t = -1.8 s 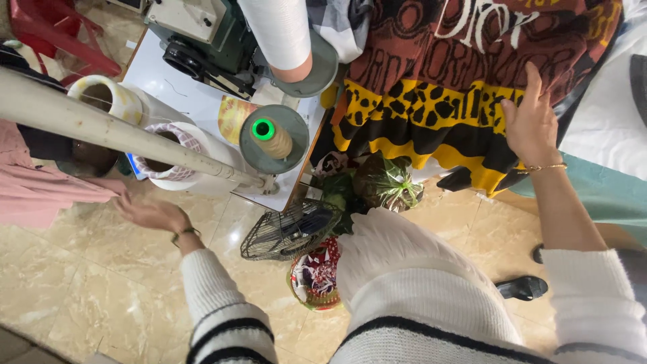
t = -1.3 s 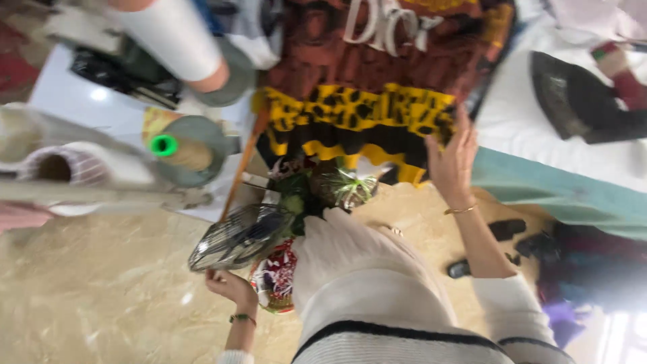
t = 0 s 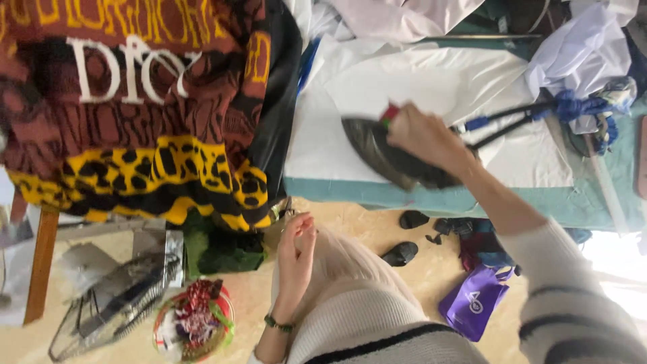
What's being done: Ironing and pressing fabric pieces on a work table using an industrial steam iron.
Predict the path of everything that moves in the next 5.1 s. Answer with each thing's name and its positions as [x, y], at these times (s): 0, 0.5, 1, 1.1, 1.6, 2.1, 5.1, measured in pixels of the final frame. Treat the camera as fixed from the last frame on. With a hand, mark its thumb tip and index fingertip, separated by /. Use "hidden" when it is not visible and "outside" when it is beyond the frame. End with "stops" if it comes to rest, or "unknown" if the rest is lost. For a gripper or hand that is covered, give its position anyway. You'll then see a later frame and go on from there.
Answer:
steam iron with red handle: [399, 152] [432, 193] [421, 101] [402, 75] [391, 65] [379, 77] [406, 93]
left hand: [313, 229]/[313, 217] [346, 168]/[345, 156] [358, 151]/[347, 130] [357, 149]/[345, 131] [349, 148]/[344, 136] [335, 148]/[341, 137] unknown
right hand: [390, 143]/[403, 129] [431, 208]/[441, 186] [414, 108]/[418, 84] [402, 78]/[403, 56] [391, 72]/[391, 53] [378, 78]/[384, 59] [384, 93]/[392, 61]

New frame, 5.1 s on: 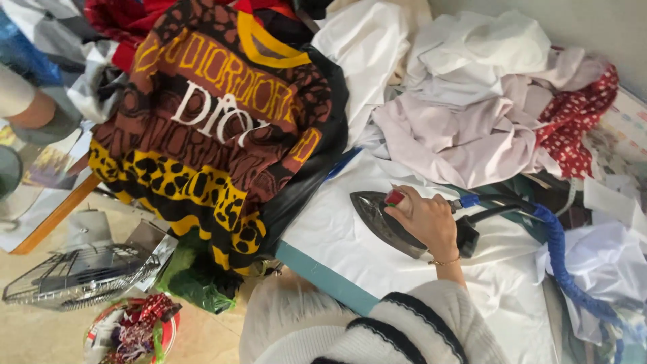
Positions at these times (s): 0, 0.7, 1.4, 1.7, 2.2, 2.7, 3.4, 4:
steam iron with red handle: [399, 220] [398, 225] [405, 224] [404, 220] [389, 208] [385, 208] [382, 210] [381, 211]
right hand: [386, 212]/[403, 190] [387, 214]/[402, 191] [403, 226]/[404, 203] [400, 220]/[409, 199] [382, 187]/[402, 187] stops

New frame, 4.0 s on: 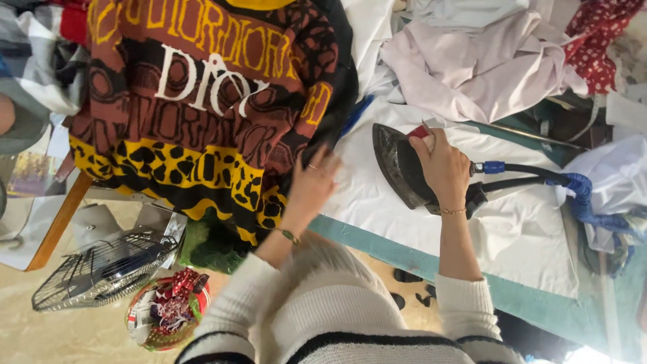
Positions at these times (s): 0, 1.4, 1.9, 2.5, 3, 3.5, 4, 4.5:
steam iron with red handle: [410, 166] [420, 162] [426, 173] [443, 162] [432, 171] [429, 188] [431, 188] [419, 181]
blue pen: [355, 115] [355, 115] [369, 94] [359, 168] [343, 223] [339, 282] [307, 261] [158, 163]
left hand: [334, 181]/[339, 162] [357, 126]/[352, 114] [357, 113]/[356, 104] [361, 158]/[368, 160] [345, 209]/[349, 218] [338, 267]/[344, 273] [297, 247]/[313, 263] [163, 162]/[177, 161]
right hand: [410, 138]/[431, 136] [419, 138]/[438, 137] [424, 149]/[442, 150] [435, 137]/[455, 140] [422, 151]/[437, 135] [424, 168]/[430, 148] [424, 170]/[432, 148] [420, 168]/[425, 144]

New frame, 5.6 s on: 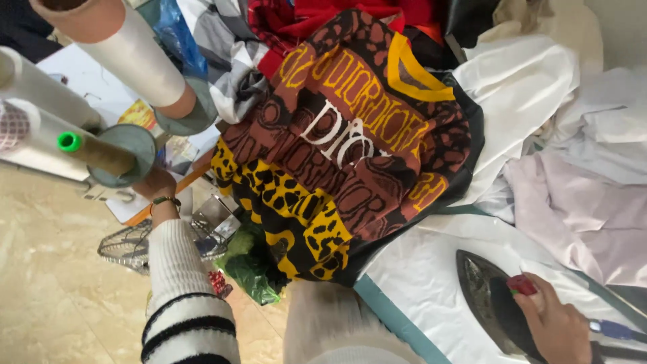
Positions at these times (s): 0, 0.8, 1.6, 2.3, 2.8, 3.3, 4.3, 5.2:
steam iron with red handle: [500, 303] [495, 298] [505, 291] [498, 315] [504, 286] [505, 286] [503, 309] [519, 292]
left hand: [158, 157]/[153, 158] [191, 170]/[161, 161] outside/[478, 340] [446, 344]/[441, 331] [468, 344]/[476, 311] [465, 344]/[472, 307] outside/[468, 339] outside/[489, 353]
right hand: [519, 297]/[533, 274] [508, 290]/[519, 269] [516, 283]/[532, 270] [501, 326]/[519, 299] [511, 281]/[530, 266] [512, 281]/[530, 264] [500, 317]/[524, 289] outside

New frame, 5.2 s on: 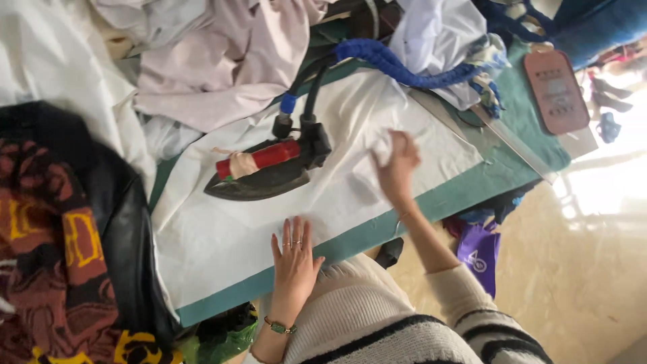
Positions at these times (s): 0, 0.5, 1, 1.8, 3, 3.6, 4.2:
reddish-brown iron rest pad: [555, 91] [555, 91] [555, 91] [555, 91] [555, 91] [571, 91] [593, 123]
left hand: [323, 256]/[308, 221] [330, 249]/[316, 210] [329, 250]/[317, 213] [294, 267]/[277, 235] [365, 261]/[367, 218] [471, 212]/[477, 175] [481, 175]/[469, 149]
right hand: [370, 152]/[383, 136] [403, 135]/[410, 136] [421, 146]/[429, 138] [334, 170]/[337, 140] [562, 158]/[560, 164] [592, 124]/[576, 130] [611, 158]/[604, 157]

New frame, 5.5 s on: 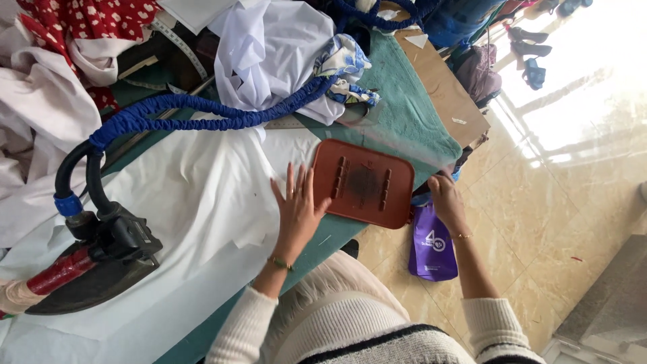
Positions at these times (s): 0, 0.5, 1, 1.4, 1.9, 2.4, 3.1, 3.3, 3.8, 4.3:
steam iron with red handle: [81, 273] [81, 273] [81, 273] [81, 273] [63, 292] [58, 296] [72, 301] [78, 300] [66, 306] [68, 294]
clear plastic ruler: [404, 145] [403, 119] [394, 126] stops
left hand: [330, 200]/[312, 170] [332, 214]/[309, 185] [322, 260]/[311, 236] [193, 338]/[191, 324] [133, 362]/[115, 354] [152, 347]/[124, 336] [208, 359]/[191, 330] outside/[226, 335] [170, 353]/[157, 332] [158, 362]/[117, 344]
right hand: [429, 176]/[428, 176] [429, 141]/[433, 138] [349, 156]/[349, 145] [103, 289]/[56, 276] [9, 303]/[19, 295] [7, 306]/[1, 301] [5, 310]/[27, 307] [10, 311]/[26, 303] outside/[22, 312] [30, 298]/[12, 297]

